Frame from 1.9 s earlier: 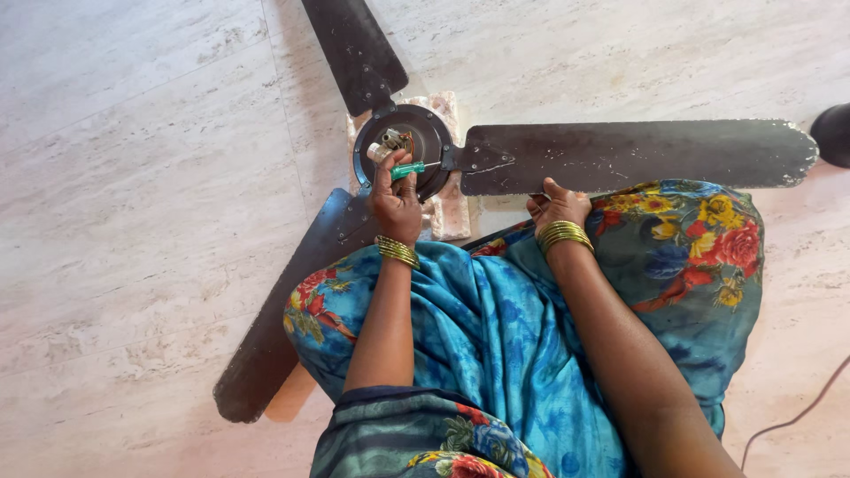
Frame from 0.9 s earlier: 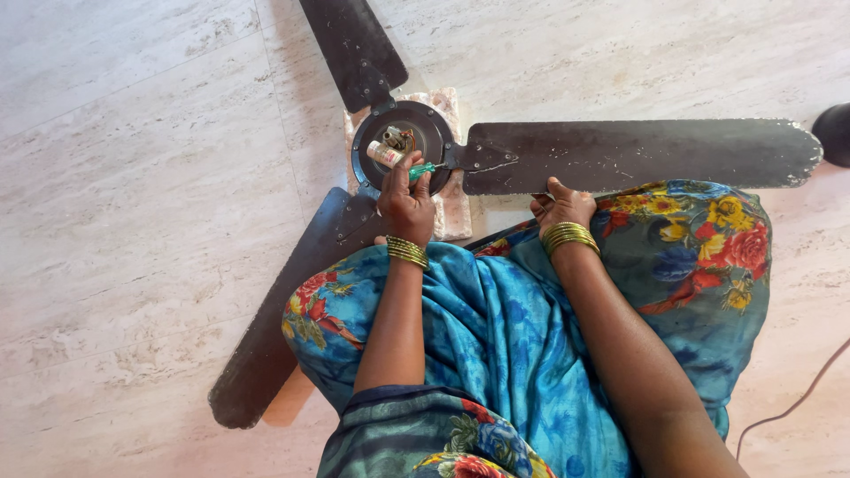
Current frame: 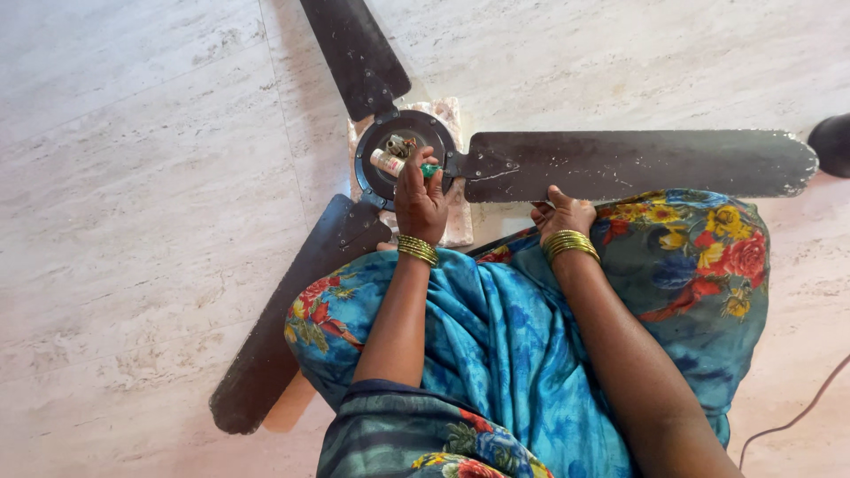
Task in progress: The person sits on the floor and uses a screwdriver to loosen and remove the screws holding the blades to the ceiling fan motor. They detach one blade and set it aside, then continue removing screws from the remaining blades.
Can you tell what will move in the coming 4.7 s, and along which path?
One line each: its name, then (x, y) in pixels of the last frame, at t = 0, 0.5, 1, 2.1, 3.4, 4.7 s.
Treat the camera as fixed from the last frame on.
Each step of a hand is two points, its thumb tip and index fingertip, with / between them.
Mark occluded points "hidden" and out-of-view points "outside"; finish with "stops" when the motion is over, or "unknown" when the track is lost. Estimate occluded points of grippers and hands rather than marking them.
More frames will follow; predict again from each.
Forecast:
green-handled screwdriver: (430, 170) (432, 163) (435, 161) (436, 163) (431, 162) (434, 152)
left hand: (439, 169)/(429, 147) (444, 160)/(427, 135) (449, 159)/(431, 144) (444, 163)/(438, 145) (443, 162)/(421, 138) (442, 153)/(432, 123)

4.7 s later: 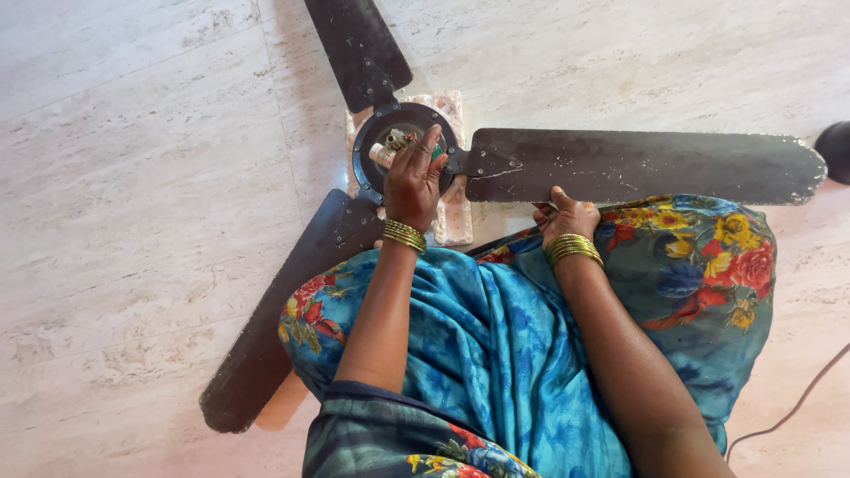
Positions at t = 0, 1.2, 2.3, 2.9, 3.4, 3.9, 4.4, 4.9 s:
green-handled screwdriver: (437, 153) (450, 169) (450, 167) (448, 162) (445, 160) stops
dark three-blade ceiling fan: (404, 154) (408, 176) (407, 176) (407, 172) stops
left hand: (445, 154)/(437, 123) (451, 176)/(455, 149) (452, 173)/(457, 145) (450, 167)/(453, 139) (448, 165)/(450, 136) stops
right hand: (554, 187)/(568, 190) (551, 210)/(557, 214) (553, 209)/(558, 216) (555, 205)/(559, 211) (548, 201)/(557, 208) stops

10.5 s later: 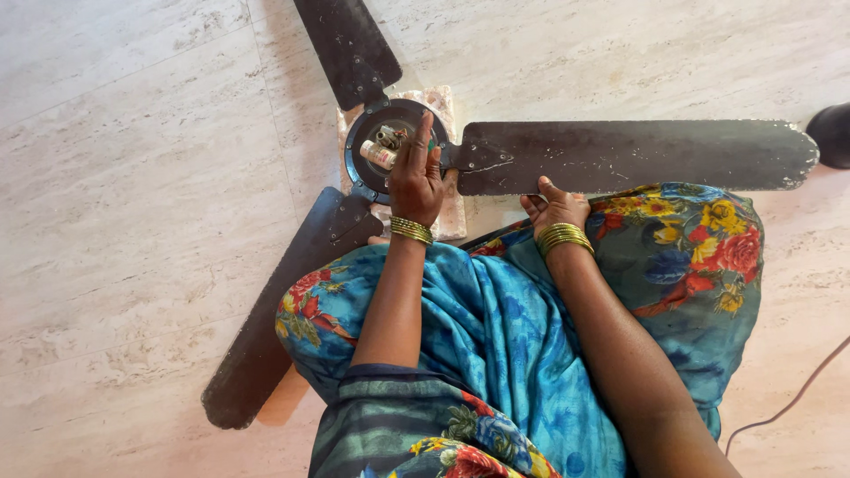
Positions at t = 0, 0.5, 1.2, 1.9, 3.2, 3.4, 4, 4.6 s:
left hand: (439, 146)/(426, 116) (444, 151)/(419, 117) (441, 150)/(419, 117) (442, 154)/(427, 127) (441, 156)/(421, 124) (446, 156)/(430, 124) (448, 160)/(431, 133) (445, 156)/(421, 125)

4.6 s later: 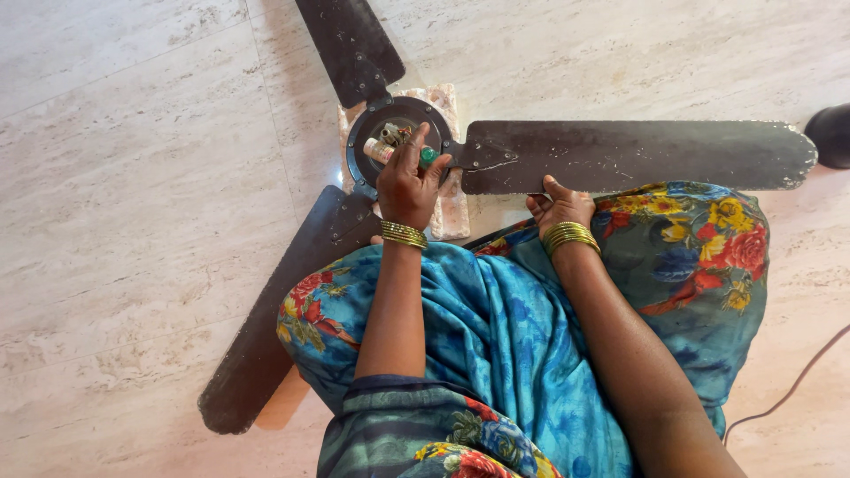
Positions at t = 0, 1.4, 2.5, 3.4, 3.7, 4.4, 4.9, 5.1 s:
green-handled screwdriver: (428, 157) (429, 154) (439, 168) (448, 169) stops
left hand: (448, 154)/(424, 122) (434, 155)/(426, 114) (448, 170)/(443, 152) (444, 164)/(443, 162) (439, 169)/(440, 166) (451, 173)/(446, 170) (448, 171)/(449, 160) (447, 170)/(440, 165)

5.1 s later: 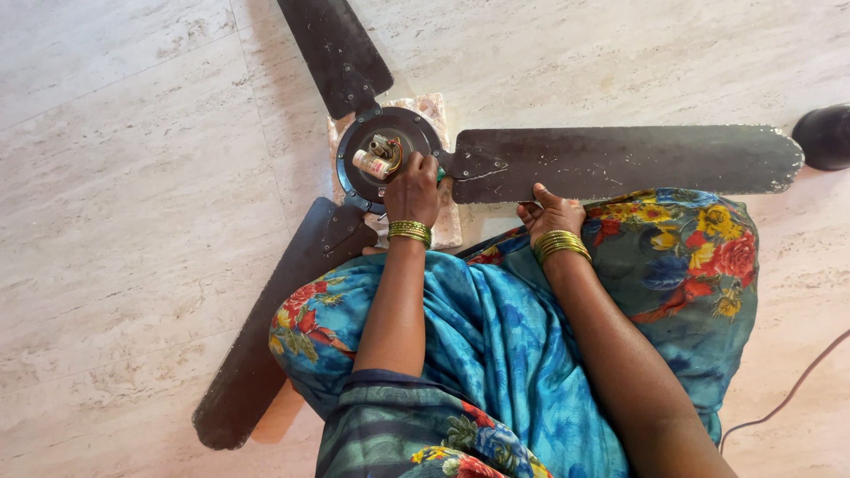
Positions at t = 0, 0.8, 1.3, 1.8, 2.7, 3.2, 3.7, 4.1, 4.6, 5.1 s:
green-handled screwdriver: (440, 175) (441, 175) (438, 175) (435, 175) (436, 179) (444, 177) (483, 227) (490, 242) (497, 259) (494, 257)
left hand: (436, 178)/(430, 172) (436, 169)/(437, 164) (428, 172)/(433, 166) (427, 174)/(435, 165) (437, 182)/(437, 171) (433, 171)/(429, 172) (469, 228)/(475, 221) (496, 236)/(495, 225) (486, 270)/(489, 265) (484, 268)/(486, 267)
right hand: (536, 184)/(545, 187) (537, 184)/(546, 187) (537, 183)/(543, 188) (537, 184)/(544, 188) (534, 186)/(543, 190) (536, 186)/(543, 191) (540, 184)/(554, 190) (543, 183)/(554, 188) (545, 187)/(557, 191) (569, 173)/(573, 170)

